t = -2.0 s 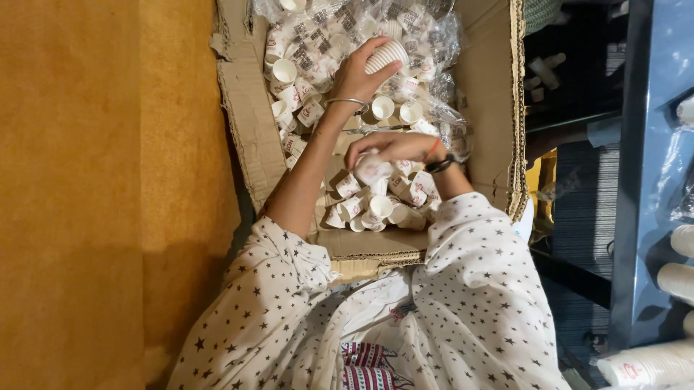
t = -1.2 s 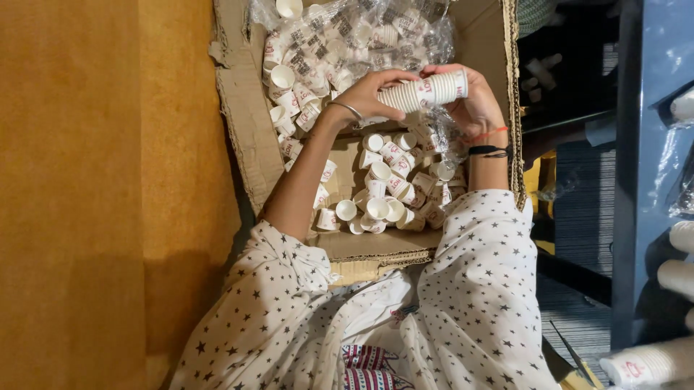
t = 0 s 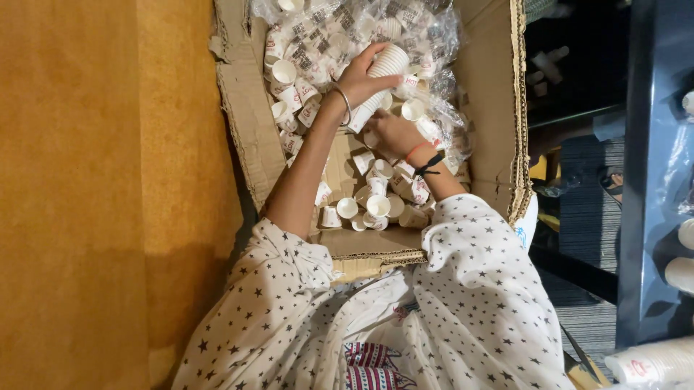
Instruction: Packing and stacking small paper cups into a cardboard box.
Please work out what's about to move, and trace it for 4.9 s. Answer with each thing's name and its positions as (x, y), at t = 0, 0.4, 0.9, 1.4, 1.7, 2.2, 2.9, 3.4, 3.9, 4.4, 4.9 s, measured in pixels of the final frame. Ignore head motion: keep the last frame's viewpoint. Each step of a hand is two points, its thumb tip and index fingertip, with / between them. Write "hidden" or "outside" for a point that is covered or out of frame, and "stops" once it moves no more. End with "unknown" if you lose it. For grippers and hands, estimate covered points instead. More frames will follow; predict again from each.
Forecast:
long stack of paper cups: (376, 85) (382, 94) (378, 91) (433, 69) (427, 97) (430, 78) (471, 48) (463, 48) (452, 49) (438, 53) (442, 48)
clear plastic sleeve: hidden hidden hidden hidden (396, 85) (393, 69) (401, 64) (405, 72) (408, 66) (405, 62) (399, 60)
small white paper cup: (374, 135) (441, 58) hidden hidden hidden hidden hidden hidden hidden hidden hidden
left hand: (400, 82)/(391, 46) (405, 105)/(404, 57) (403, 81)/(387, 54) (383, 73)/(369, 54) (386, 100)/(389, 78) (385, 50)/(394, 60) (389, 60)/(406, 40) (424, 81)/(427, 45) (412, 81)/(429, 33) (402, 76)/(427, 27) (399, 73)/(417, 25)
right hand: (376, 141)/(366, 129) (442, 54)/(444, 48) (375, 123)/(411, 42) (412, 96)/(460, 24) (417, 121)/(441, 53) (417, 101)/(456, 35) (454, 62)/(519, 26) (422, 73)/(517, 44) (423, 71)/(479, 47) (424, 71)/(451, 66) (437, 59)/(459, 56)

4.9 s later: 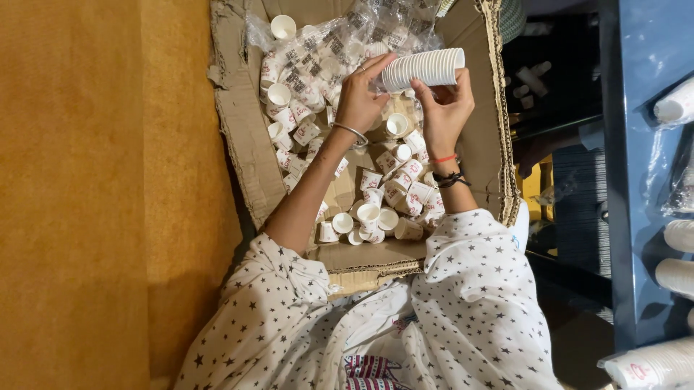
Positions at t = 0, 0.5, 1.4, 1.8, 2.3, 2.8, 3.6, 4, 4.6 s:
long stack of paper cups: (421, 69) (396, 75) (384, 120) (395, 122) (384, 135) (403, 112) (553, 59) hidden hidden
clear plastic sleeve: (382, 82) (384, 77) (386, 113) (398, 115) (386, 130) (403, 112) (553, 59) hidden hidden
left hand: (384, 94)/(396, 50) (375, 92)/(392, 46) (405, 92)/(403, 57) (412, 120)/(410, 77) (404, 102)/(401, 85) (402, 92)/(394, 92) (346, 57)/(345, 58) (350, 55)/(349, 58) (357, 62)/(356, 61)
right hand: (416, 79)/(436, 76) (413, 104)/(405, 76) (415, 98)/(406, 80) (425, 91)/(434, 73) (410, 84)/(425, 57) (404, 86)/(413, 67) (555, 114)/(528, 60) (551, 73)/(542, 27) (471, 76)/(469, 65)

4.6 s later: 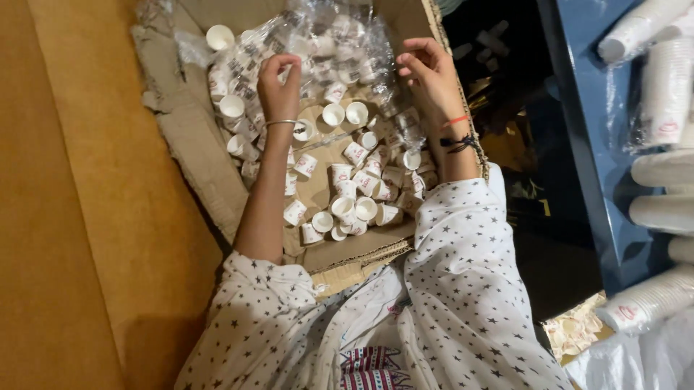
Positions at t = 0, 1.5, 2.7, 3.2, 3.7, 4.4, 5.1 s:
stack of white paper cups: hidden (323, 101) (328, 91) (329, 89) (314, 76) (327, 87) (325, 95)
small white paper cup: hidden hidden (354, 114) (343, 112) (344, 100) (332, 91) hidden
left hand: (295, 60)/(294, 60) (319, 109)/(308, 107) (331, 96)/(321, 98) (337, 87)/(324, 92) (325, 73)/(312, 58) (341, 89)/(337, 62) (329, 84)/(328, 82)
right hand: (408, 54)/(405, 43) (321, 204)/(297, 183) (345, 95)/(348, 104) (344, 112)/(333, 102) (342, 116)/(345, 89) (335, 104)/(342, 92) (356, 167)/(345, 155)

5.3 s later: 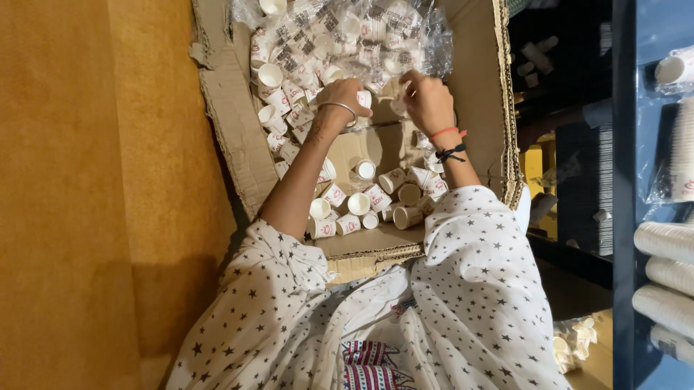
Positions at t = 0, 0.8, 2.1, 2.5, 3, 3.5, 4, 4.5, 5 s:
stack of white paper cups: (361, 101) (365, 63) (367, 95) (382, 74) (388, 90) (366, 88) (367, 91) (380, 81) (369, 84)
small white paper cup: hidden hidden (413, 98) (412, 88) (402, 89) hidden hidden hidden hidden
left hand: (371, 114)/(359, 94) (371, 47)/(367, 49) (369, 113)/(372, 85) (396, 82)/(397, 58) (404, 106)/(411, 81) (377, 99)/(367, 80) (376, 105)/(368, 85) (398, 91)/(393, 58) (389, 88)/(371, 79)
right hand: (403, 103)/(400, 89) (315, 204)/(307, 178) (410, 92)/(405, 87) (410, 87)/(399, 90) (392, 94)/(403, 75) (400, 120)/(392, 97) (405, 131)/(408, 111) (396, 77)/(392, 101) (394, 142)/(394, 124)

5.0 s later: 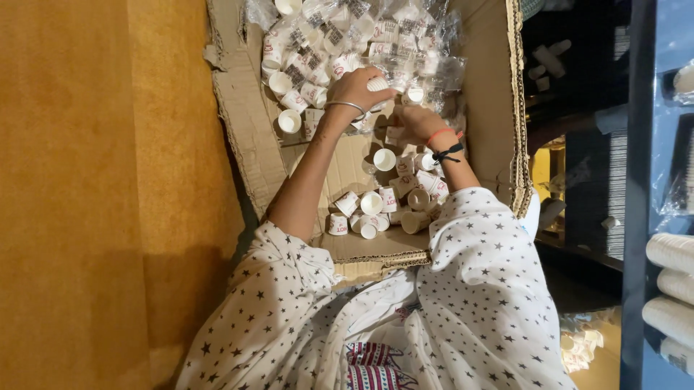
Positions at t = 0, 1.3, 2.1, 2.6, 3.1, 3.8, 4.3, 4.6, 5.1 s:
stack of white paper cups: (376, 86) (369, 99) (378, 76) (375, 71) (377, 73) (396, 88) (394, 106) (393, 113) (392, 93)
small white paper cup: hidden (406, 93) (416, 72) hidden hidden hidden hidden hidden hidden
small white paper cup: (384, 159) (384, 159) (384, 159) (384, 159) (368, 171) (417, 79) hidden hidden hidden
left hand: (396, 91)/(379, 80) (378, 109)/(365, 79) (397, 88)/(385, 66) (391, 78)/(379, 57) (393, 77)/(376, 56) (403, 106)/(398, 75) (409, 119)/(423, 81) (415, 111)/(431, 85) (405, 87)/(406, 65)
right hand: (400, 145)/(400, 127) (423, 93)/(411, 82) (405, 81)/(402, 63) (389, 96)/(392, 91) (369, 167)/(360, 166) (419, 71)/(418, 70) (411, 107)/(404, 76) (407, 104)/(407, 68) (427, 75)/(440, 28)

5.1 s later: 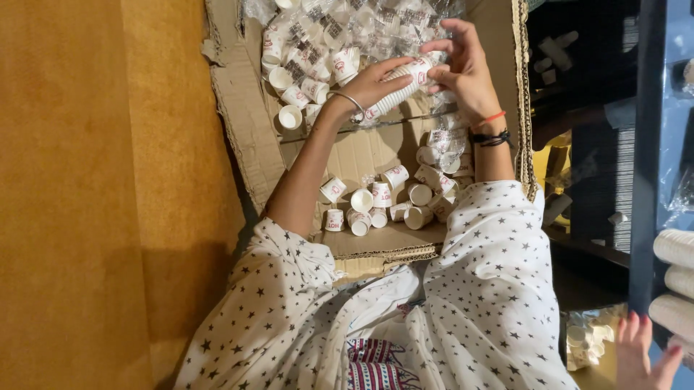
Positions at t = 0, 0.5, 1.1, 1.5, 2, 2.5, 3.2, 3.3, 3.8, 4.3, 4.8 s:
stack of white paper cups: (395, 89) (383, 91) (365, 63) (365, 63) (393, 93) (367, 51) (368, 50) (377, 58) (389, 72) (383, 86) (379, 91)
small white paper cup: (396, 175) (396, 175) (395, 177) (405, 142) (422, 87) hidden hidden hidden hidden hidden hidden
small white paper cup: hidden hidden hidden hidden hidden hidden (390, 87) (409, 64) (416, 67) hidden hidden
left hand: (408, 82)/(409, 60) (411, 81)/(411, 70) (374, 40)/(368, 34) (377, 45)/(368, 34) (398, 110)/(399, 77) (389, 67)/(377, 37) (381, 57)/(369, 25) (387, 70)/(381, 37) (395, 87)/(395, 54) (397, 105)/(393, 70) (394, 107)/(382, 75)
right hand: (431, 70)/(443, 22) (411, 77)/(425, 20) (380, 212)/(370, 183) (374, 163)/(376, 161) (434, 77)/(423, 72) (403, 77)/(415, 74) (385, 100)/(395, 73) (398, 76)/(420, 58) (409, 85)/(414, 52) (425, 77)/(404, 28) (408, 93)/(379, 53)

